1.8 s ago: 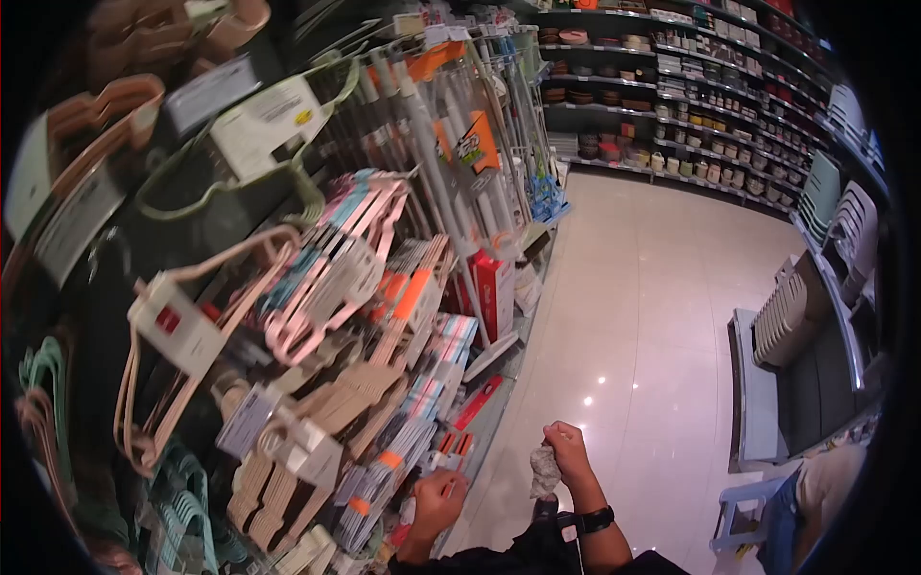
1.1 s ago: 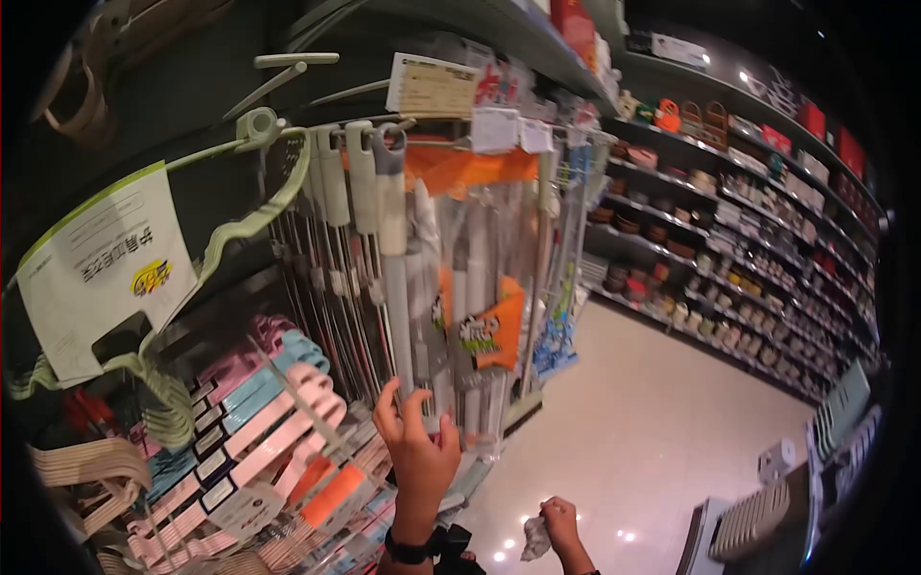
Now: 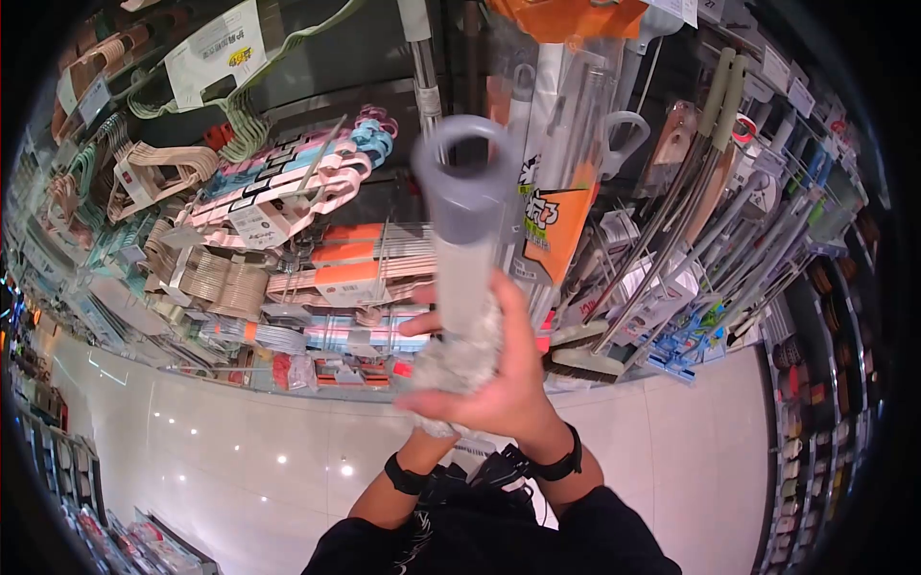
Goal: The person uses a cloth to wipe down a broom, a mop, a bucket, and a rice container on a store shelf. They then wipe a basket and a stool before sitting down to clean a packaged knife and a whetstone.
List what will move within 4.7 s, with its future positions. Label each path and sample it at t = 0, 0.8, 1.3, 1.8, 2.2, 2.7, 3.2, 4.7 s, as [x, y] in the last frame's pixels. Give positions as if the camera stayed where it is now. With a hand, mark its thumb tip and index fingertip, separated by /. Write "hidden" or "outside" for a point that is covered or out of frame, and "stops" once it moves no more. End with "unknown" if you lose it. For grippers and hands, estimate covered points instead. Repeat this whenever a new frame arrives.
crumpled off-white cloth: [458, 367] [483, 438] [572, 456] [631, 471] [590, 492] [610, 456] [530, 473] [625, 423]
gray broom with cream grip: [462, 374] [439, 405] [386, 471] [434, 474] [435, 477] [451, 465] [448, 450] [475, 442]
left hand: [466, 370]/[469, 357] [457, 418]/[439, 405] [293, 562]/[303, 539] [345, 468]/[363, 485] [427, 464]/[442, 486] [438, 465]/[456, 486] [485, 457]/[496, 477] [378, 484]/[397, 503]
right hand: [414, 391]/[462, 275] [464, 438]/[450, 384] [559, 447]/[558, 435] [607, 459]/[608, 447] [561, 482]/[563, 461] [604, 470]/[604, 443] [546, 489]/[543, 463] [635, 431]/[635, 417]

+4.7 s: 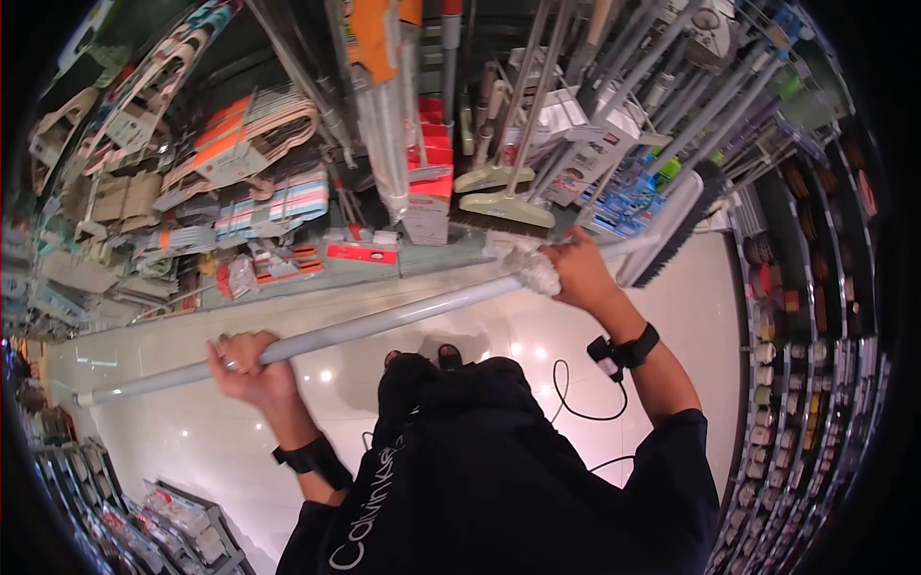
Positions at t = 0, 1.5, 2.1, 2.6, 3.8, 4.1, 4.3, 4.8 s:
crumpled off-white cloth: [531, 267] [435, 281] [407, 267] [670, 183] [311, 201] [305, 186] [303, 185] [310, 170]
gray broom with cream grip: [403, 315] [410, 315] [389, 316] [364, 311] [263, 134] [255, 118] [253, 111] [266, 101]
left hand: [207, 342]/[228, 364] [403, 300]/[383, 243] [399, 305]/[398, 307] [375, 313]/[372, 318] [292, 131]/[292, 144] [283, 110]/[283, 125] [279, 106]/[282, 122] [291, 101]/[293, 114]
right hand: [547, 280]/[544, 259] [405, 314]/[399, 279] [413, 312]/[423, 212] [605, 199]/[635, 153] [312, 194]/[302, 158] [311, 181]/[295, 156] [311, 175]/[293, 152] [317, 163]/[300, 147]

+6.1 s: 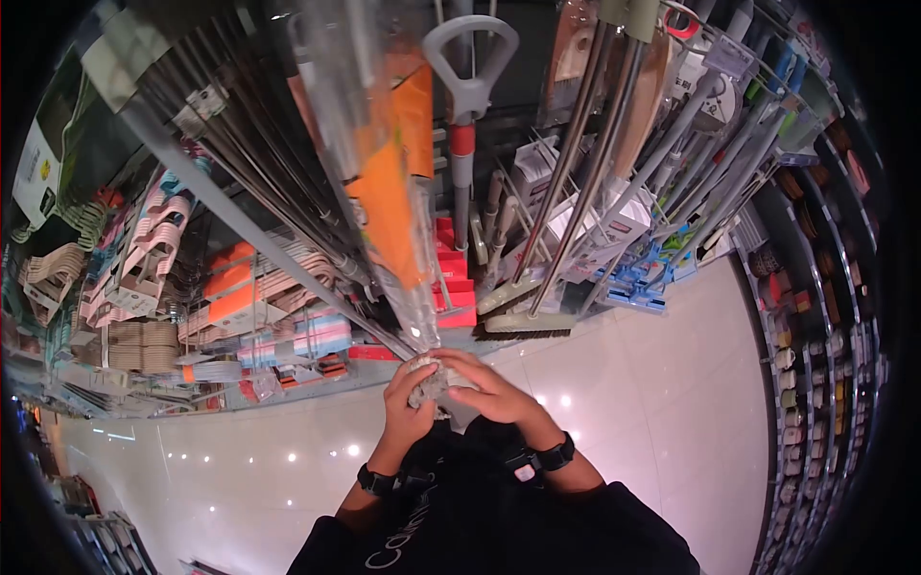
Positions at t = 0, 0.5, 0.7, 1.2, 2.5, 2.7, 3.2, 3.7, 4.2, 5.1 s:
crumpled off-white cloth: [433, 388] [486, 396] [471, 400] [463, 408] [529, 339] [485, 323] [428, 421] [365, 498] [516, 494] [499, 519]
green broom with steel pole: [594, 180] [594, 180] [594, 180] [594, 180] [547, 323] [561, 340] [512, 387] [483, 435] [452, 515] [552, 437]
left hand: [429, 395]/[431, 365] [478, 402]/[490, 379] [471, 407]/[476, 385] [463, 412]/[469, 394] [544, 342]/[474, 293] [513, 308]/[455, 272] [344, 406]/[365, 400] [303, 491]/[320, 484] [478, 481]/[485, 478] [518, 548]/[448, 508]
right hand: [455, 390]/[439, 360] [508, 244]/[508, 220] [479, 185]/[485, 158] [581, 236]/[586, 213] [543, 340]/[554, 338] [566, 354]/[574, 350] [599, 382]/[603, 372] [596, 378]/[596, 373] [562, 466]/[566, 460] [679, 432]/[681, 429]

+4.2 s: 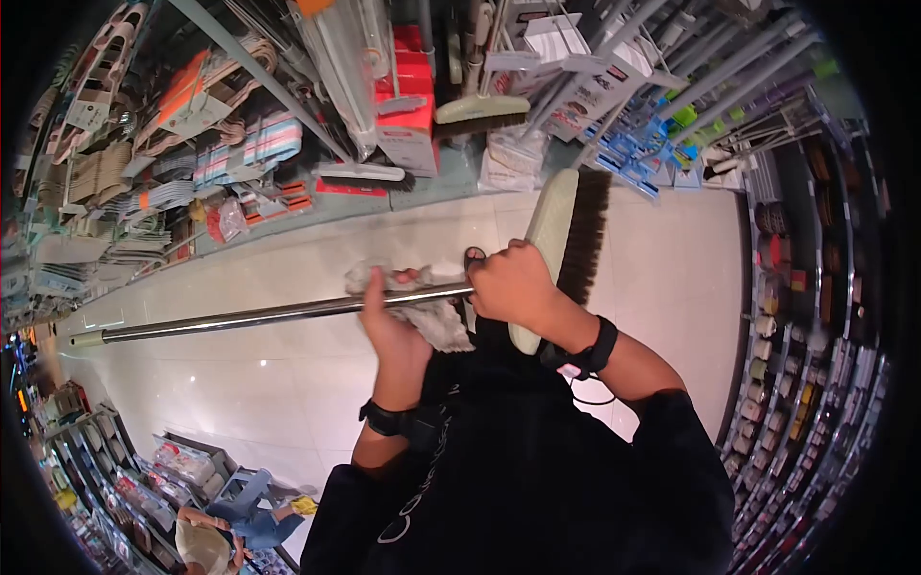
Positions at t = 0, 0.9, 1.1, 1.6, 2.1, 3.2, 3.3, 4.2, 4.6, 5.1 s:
crumpled off-white cloth: [417, 305] [353, 299] [445, 254] [262, 293] [652, 295] [614, 280] [629, 263] [552, 175] [543, 162] [497, 125]
green broom with steel pole: [324, 308] [503, 274] [510, 262] [533, 301] [569, 221] [573, 246] [622, 169] [578, 14] [563, 1] outside
left hand: [369, 271]/[381, 271] [368, 353]/[290, 265] [490, 284]/[377, 232] [260, 310]/[266, 251] [664, 307]/[659, 274] [631, 287]/[619, 257] [638, 269]/[635, 248] [564, 186]/[566, 176] [555, 169]/[555, 165] [505, 127]/[505, 112]
right hand: [488, 289]/[495, 284] [648, 319]/[652, 316] [636, 316]/[639, 313] [667, 334]/[669, 325] [651, 317]/[658, 315] [612, 293]/[612, 290] [603, 286]/[604, 283] [522, 217]/[524, 217] [507, 208]/[516, 211] [486, 158]/[499, 150]

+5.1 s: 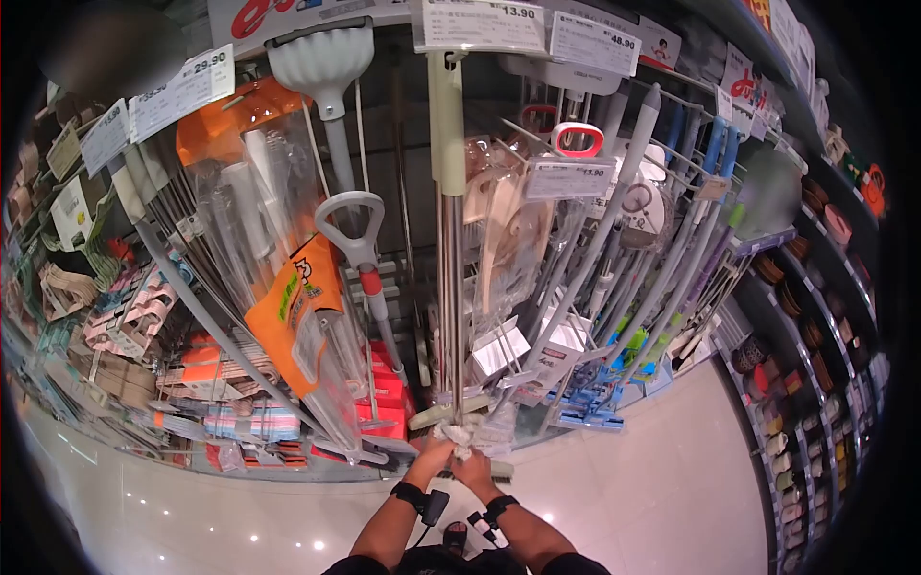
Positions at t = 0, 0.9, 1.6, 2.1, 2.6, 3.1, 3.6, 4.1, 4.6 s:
crumpled off-white cloth: [455, 437] [463, 477] [493, 536] [496, 528] [508, 511] [522, 502] [616, 451] [561, 493] [522, 509]
green broom with steel pole: [455, 309] [421, 339] stops
gray mop with plastic-wrapped head: [578, 280] [578, 280] [576, 280] [591, 288] [611, 308] [659, 352] [698, 417] [735, 449] [700, 479]
left hand: [461, 438]/[461, 425] [470, 482]/[466, 470] [502, 534]/[488, 525] [503, 526]/[493, 517] [515, 508]/[504, 499] [529, 502]/[520, 492] [614, 464]/[598, 436] [561, 497]/[550, 480] [528, 517]/[519, 502]
right hand: [451, 458]/[462, 448] [606, 364]/[603, 364] [565, 260]/[564, 267] [578, 275]/[580, 286] [596, 297]/[601, 312] [645, 340]/[650, 358] [698, 394]/[697, 403] [805, 357]/[782, 373] [844, 358]/[829, 370]

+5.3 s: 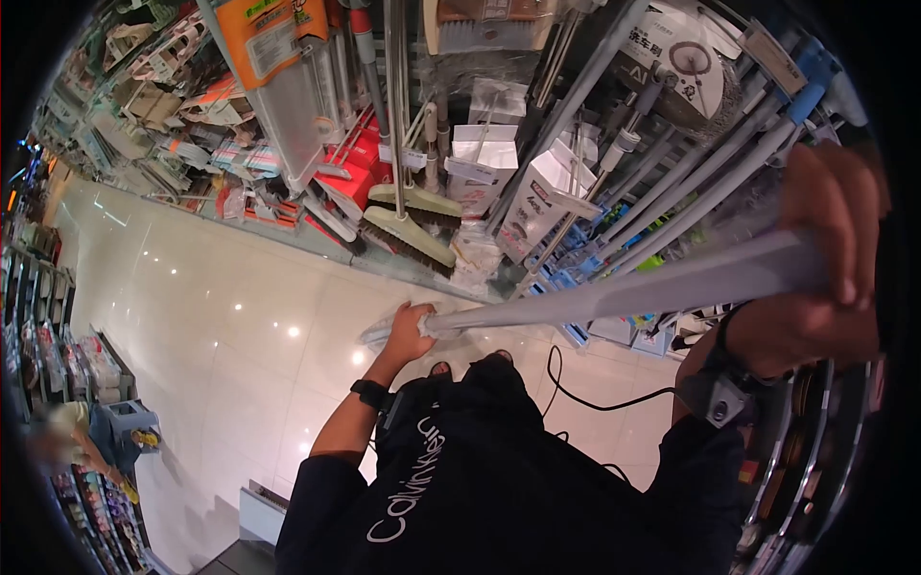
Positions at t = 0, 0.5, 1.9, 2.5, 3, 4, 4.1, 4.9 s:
crumpled off-white cloth: [429, 326] [440, 308] [452, 354] [252, 301] [217, 250] [582, 321] [595, 299] [594, 166]
gray mop with plastic-wrapped head: [511, 313] [469, 277] [427, 334] [400, 342] [413, 327] [576, 322] [584, 294] [589, 156]
left hand: [434, 337]/[434, 316] [442, 318]/[442, 295] [457, 353]/[452, 319] [246, 294]/[253, 273] [212, 242]/[222, 223] [591, 315]/[594, 297] [606, 293]/[606, 276] [603, 171]/[597, 160]

